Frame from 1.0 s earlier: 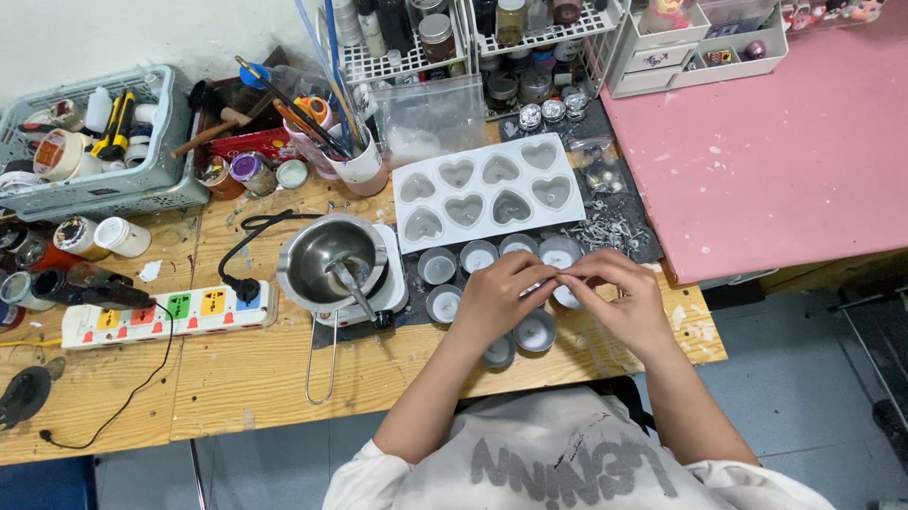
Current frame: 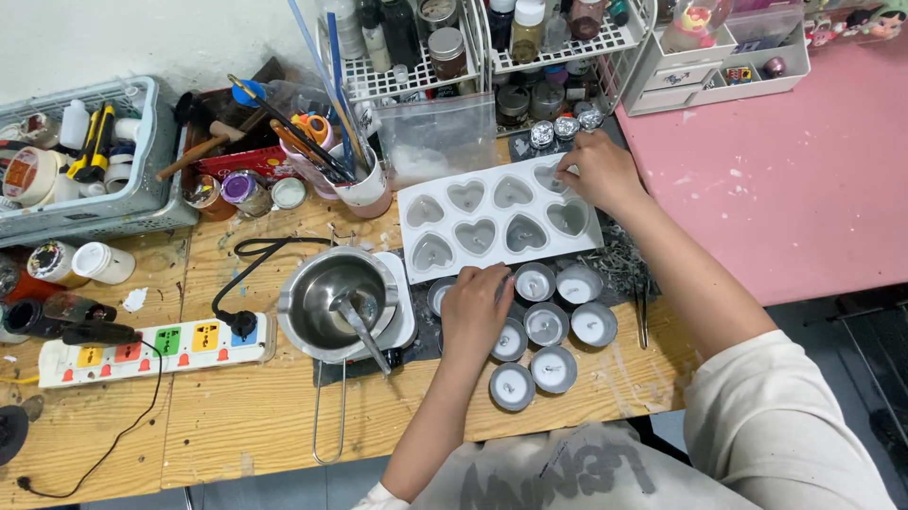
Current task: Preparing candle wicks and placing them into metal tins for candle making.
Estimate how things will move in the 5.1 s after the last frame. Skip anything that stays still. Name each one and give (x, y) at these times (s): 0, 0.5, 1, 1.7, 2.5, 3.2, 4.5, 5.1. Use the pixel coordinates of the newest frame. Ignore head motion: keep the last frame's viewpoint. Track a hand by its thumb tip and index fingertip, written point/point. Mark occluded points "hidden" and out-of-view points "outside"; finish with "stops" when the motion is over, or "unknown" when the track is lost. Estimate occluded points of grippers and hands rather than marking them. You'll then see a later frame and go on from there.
metal tweezers: (641, 315) (641, 315) (641, 315) (641, 315) (663, 293) (630, 335) (560, 228) (548, 226)
left hand: (511, 283)/(506, 273) (512, 284)/(507, 269) (512, 284)/(507, 269) (514, 281)/(507, 258) (514, 281)/(506, 260) (563, 327)/(569, 303) (519, 286)/(515, 278) (520, 287)/(517, 278)
right hand: (560, 179)/(562, 173) (553, 179)/(554, 173) (558, 174)/(564, 166) (630, 274)/(640, 268) (654, 293)/(668, 275) (619, 339)/(618, 315) (563, 227)/(563, 222) (551, 223)/(552, 220)

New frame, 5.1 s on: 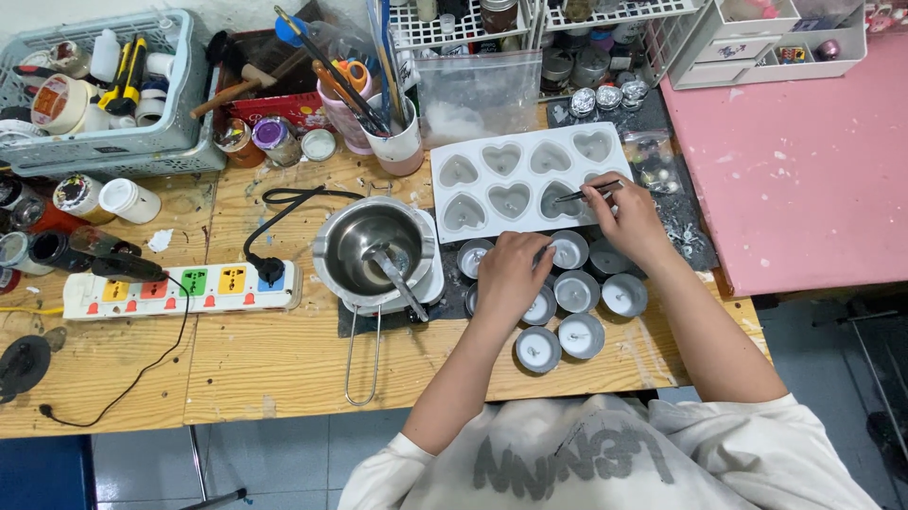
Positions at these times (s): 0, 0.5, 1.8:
metal tweezers: (589, 191) (586, 191) (463, 239)
left hand: (552, 252)/(550, 244) (554, 254)/(551, 244) (448, 382)/(445, 358)
right hand: (587, 191)/(588, 189) (581, 194)/(581, 190) (472, 239)/(473, 224)

